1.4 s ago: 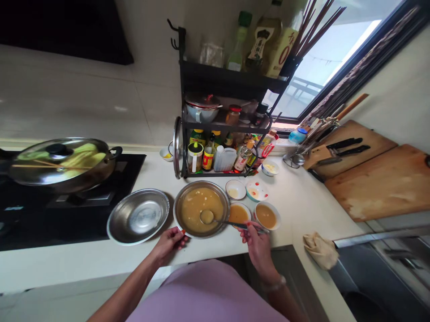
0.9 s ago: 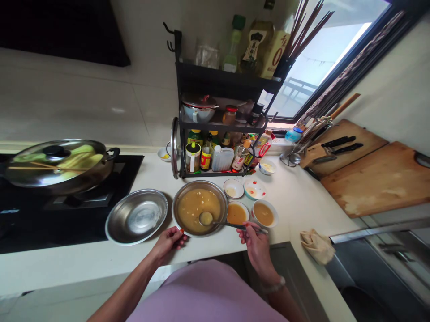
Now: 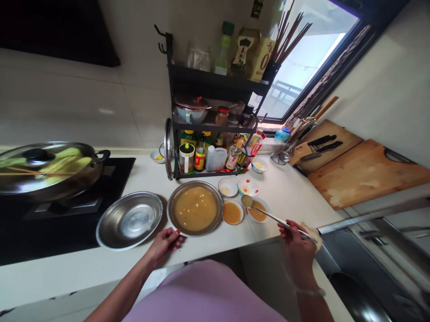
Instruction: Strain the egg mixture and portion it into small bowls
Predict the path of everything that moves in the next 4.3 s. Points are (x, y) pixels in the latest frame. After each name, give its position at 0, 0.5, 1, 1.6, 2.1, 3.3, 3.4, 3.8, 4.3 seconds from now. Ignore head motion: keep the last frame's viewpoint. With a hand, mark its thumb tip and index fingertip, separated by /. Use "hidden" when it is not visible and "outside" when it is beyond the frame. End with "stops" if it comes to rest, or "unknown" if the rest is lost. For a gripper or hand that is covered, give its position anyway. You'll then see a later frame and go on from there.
metal ladle: (271, 216) (279, 219) (222, 223) (215, 223) (222, 224) (229, 224) (233, 222) (259, 208) (269, 198)
right hand: (289, 223)/(288, 221) (285, 234)/(284, 229) (233, 234)/(228, 229) (227, 223)/(224, 223) (236, 223)/(234, 223) (245, 226)/(242, 224) (250, 224)/(247, 222) (278, 214)/(276, 213) (283, 197)/(282, 199)

